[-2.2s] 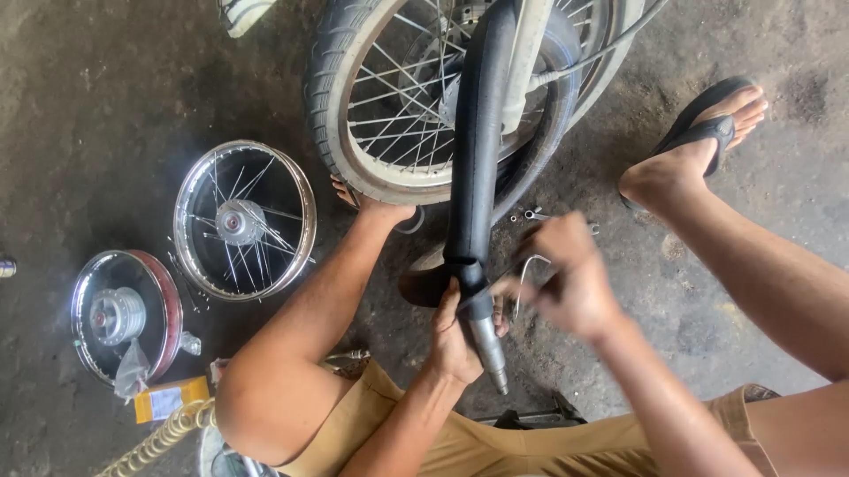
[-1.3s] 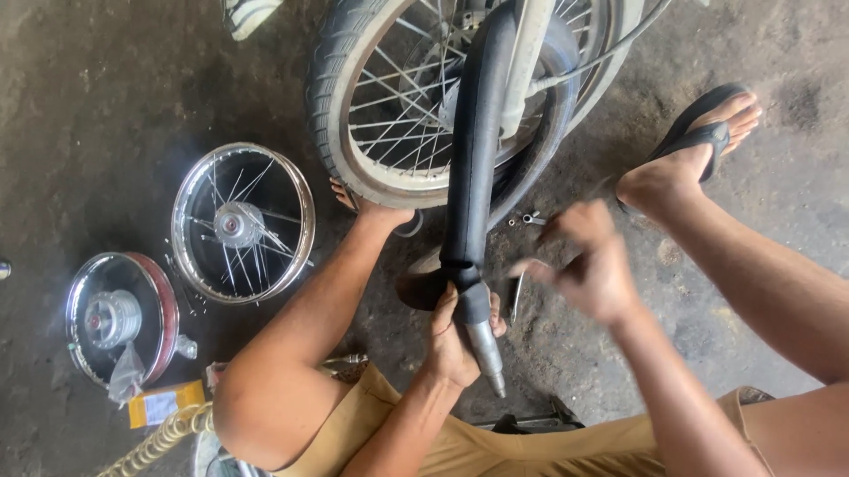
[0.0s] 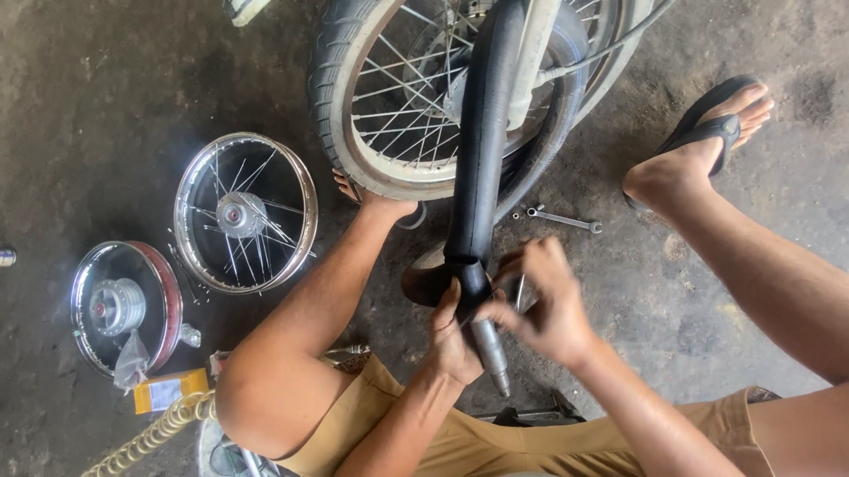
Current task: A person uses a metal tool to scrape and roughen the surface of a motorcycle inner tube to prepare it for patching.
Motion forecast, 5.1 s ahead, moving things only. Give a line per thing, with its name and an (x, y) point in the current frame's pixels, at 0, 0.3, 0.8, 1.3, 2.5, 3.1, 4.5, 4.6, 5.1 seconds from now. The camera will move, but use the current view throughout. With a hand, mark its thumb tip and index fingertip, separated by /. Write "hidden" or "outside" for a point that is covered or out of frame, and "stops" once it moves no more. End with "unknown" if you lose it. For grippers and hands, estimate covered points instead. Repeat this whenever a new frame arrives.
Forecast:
thin metal scraping blade: (488, 302) (501, 290) (517, 270) (494, 296) (530, 248) (538, 241) (475, 308) (523, 252) (480, 297)
right hand: (468, 311)/(491, 283) (480, 302)/(506, 274) (504, 282)/(530, 254) (476, 315)/(497, 282) (506, 271)/(531, 248) (517, 255)/(544, 233) (466, 313)/(488, 286) (502, 271)/(523, 246) (471, 302)/(493, 279)

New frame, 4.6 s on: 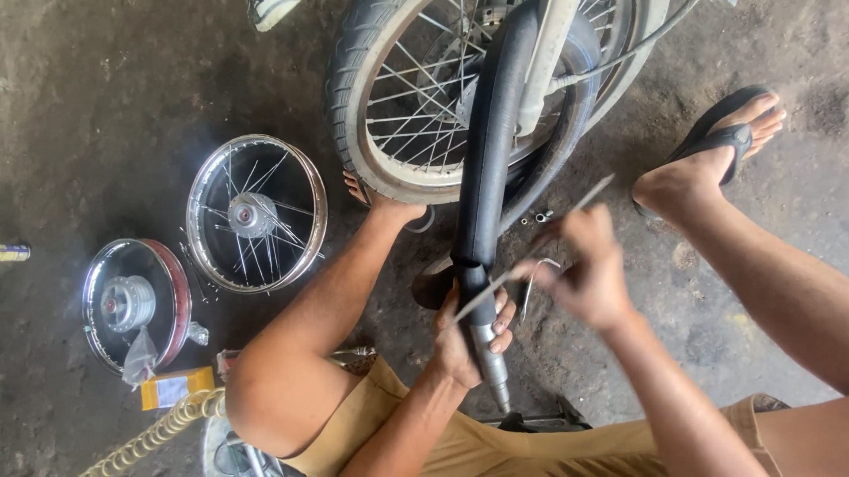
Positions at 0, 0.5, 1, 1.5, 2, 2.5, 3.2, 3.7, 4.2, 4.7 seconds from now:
thin metal scraping blade: (532, 252) (488, 297) (546, 245) (485, 300) (548, 241) (484, 315) (523, 258) (484, 311) (494, 297) (517, 272)
right hand: (511, 271)/(532, 246) (478, 301)/(501, 278) (527, 257)/(556, 234) (469, 314)/(494, 287) (528, 251)/(560, 236) (476, 316)/(500, 291) (508, 273)/(535, 251) (466, 329)/(496, 300) (482, 300)/(504, 282) (504, 282)/(529, 260)

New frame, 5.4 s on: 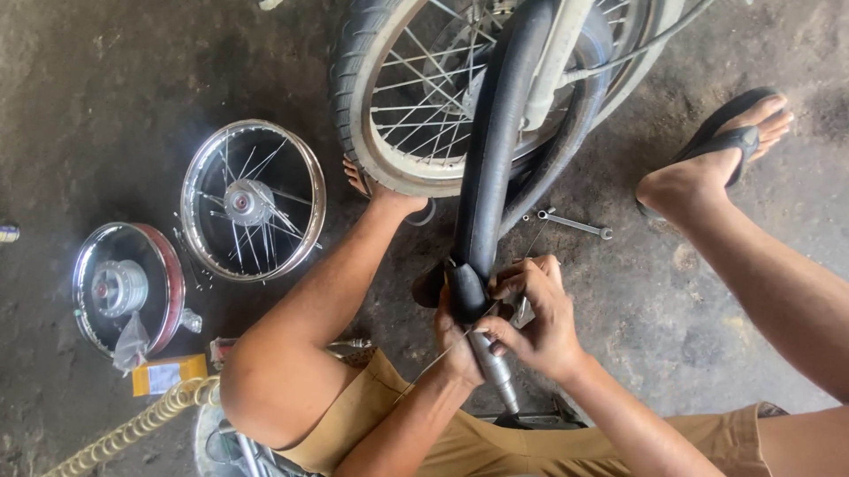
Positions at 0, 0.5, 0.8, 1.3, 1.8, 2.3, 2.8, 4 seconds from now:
tapered metal cylinder: (490, 356) (491, 354) (491, 355) (496, 347) (496, 345) (492, 350) (497, 347) (500, 339)
thin metal scraping blade: (480, 321) (533, 257) (540, 251) (515, 289) (525, 278) (542, 249) (485, 315) (497, 299)
left hand: (435, 281)/(482, 298) (439, 279)/(488, 305) (437, 280)/(489, 306) (449, 277)/(494, 298) (448, 276)/(494, 305) (441, 275)/(489, 305) (449, 275)/(494, 295) (454, 275)/(513, 312)
right hand: (471, 329)/(494, 299) (516, 273)/(546, 250) (524, 265)/(549, 242) (497, 303)/(525, 276) (500, 286)/(528, 265) (528, 256)/(552, 237) (472, 320)/(500, 292) (480, 311)/(512, 286)

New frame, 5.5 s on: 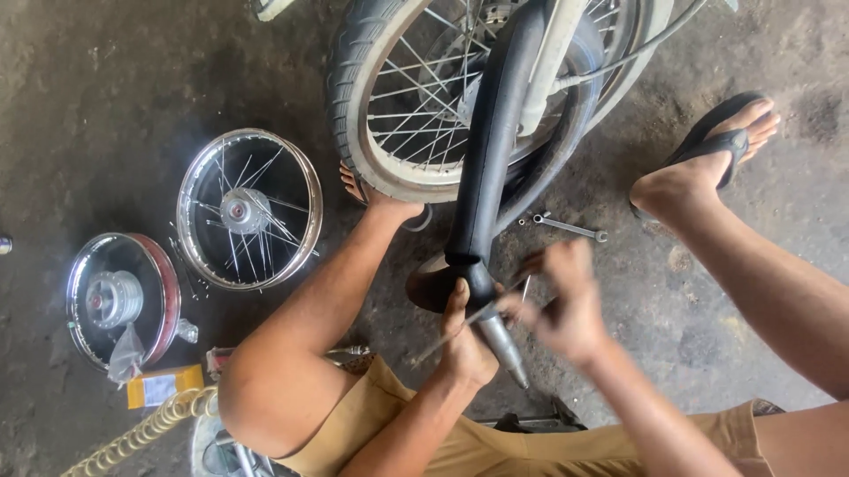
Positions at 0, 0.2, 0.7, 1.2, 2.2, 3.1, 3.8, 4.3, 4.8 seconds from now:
thin metal scraping blade: (494, 303) (538, 263) (485, 315) (513, 278) (483, 313) (522, 284) (499, 308) (554, 238) (502, 300)
right hand: (494, 304)/(515, 278) (526, 274)/(550, 253) (484, 315)/(504, 292) (507, 285)/(526, 266) (474, 325)/(501, 297) (503, 292)/(533, 268) (476, 329)/(500, 301) (531, 250)/(560, 231) (486, 311)/(507, 287)

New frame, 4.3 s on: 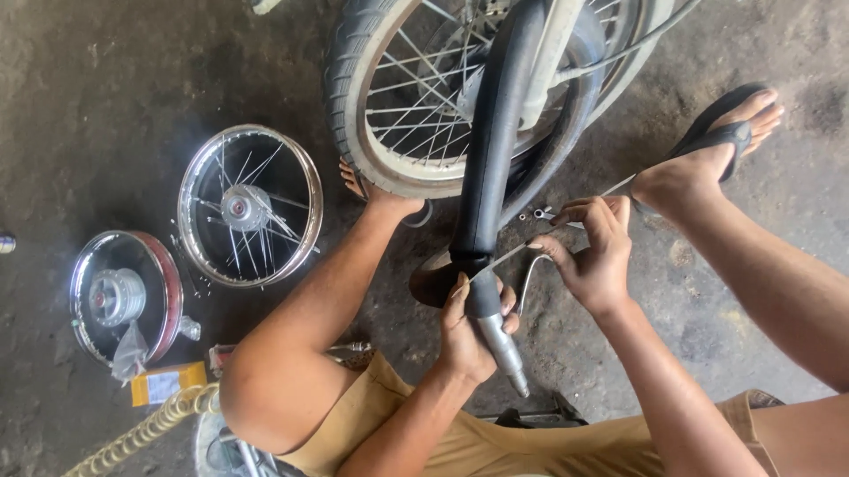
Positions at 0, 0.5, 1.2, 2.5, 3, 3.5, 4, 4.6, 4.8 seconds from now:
thin metal scraping blade: (549, 232) (498, 295) (534, 248) (554, 233) (492, 297) (530, 256) (525, 261) (489, 293) (502, 281)
left hand: (461, 273)/(477, 285) (455, 274)/(487, 288) (451, 273)/(481, 286) (452, 273)/(484, 290) (447, 280)/(487, 292) (440, 269)/(484, 293) (444, 279)/(489, 287) (445, 280)/(485, 302) (444, 278)/(492, 287)
right hand: (526, 245)/(555, 225) (482, 306)/(503, 281) (517, 262)/(540, 239) (524, 259)/(552, 238) (476, 316)/(499, 283) (510, 270)/(537, 248) (499, 287)/(520, 263) (478, 308)/(502, 286) (490, 289)/(519, 272)

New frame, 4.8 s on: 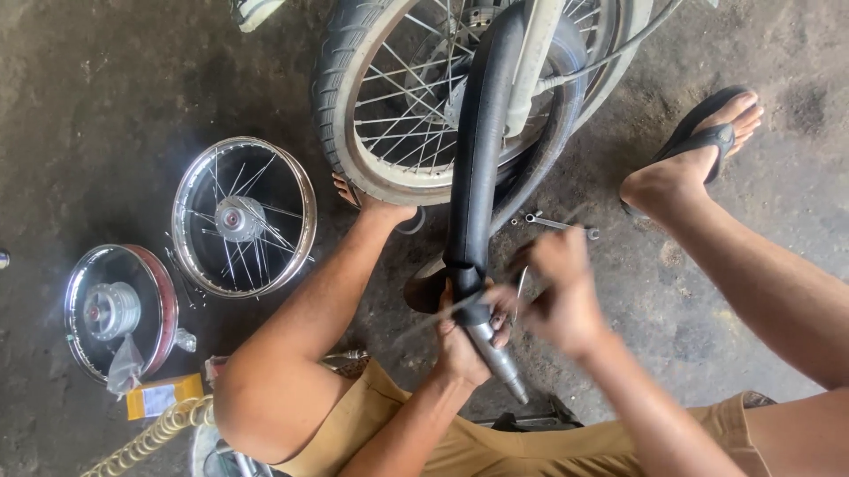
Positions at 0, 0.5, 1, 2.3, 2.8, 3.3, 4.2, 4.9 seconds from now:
black rubber inner tube: (472, 189) (475, 192) (478, 188) (476, 190) (452, 193) (457, 191) (490, 184) (531, 178)
tapered metal cylinder: (492, 351) (493, 351) (496, 352) (490, 357) (477, 327) (531, 296) (524, 259) (573, 263)
thin metal scraping blade: (494, 288) (538, 259) (483, 313) (482, 316) (513, 284) (514, 301) hidden (594, 327)
left hand: (438, 286)/(485, 293) (447, 281)/(475, 304) (457, 280)/(477, 298) (445, 287)/(486, 293) (408, 287)/(454, 297) (413, 291)/(443, 273) (452, 317)/(495, 300) (498, 358)/(495, 337)
right hand: (481, 296)/(510, 279) (512, 280)/(539, 258) (464, 334)/(492, 303) (471, 330)/(497, 305) (467, 353)/(485, 313) (513, 289)/(528, 297) (488, 260)/(502, 244) (540, 253)/(553, 264)

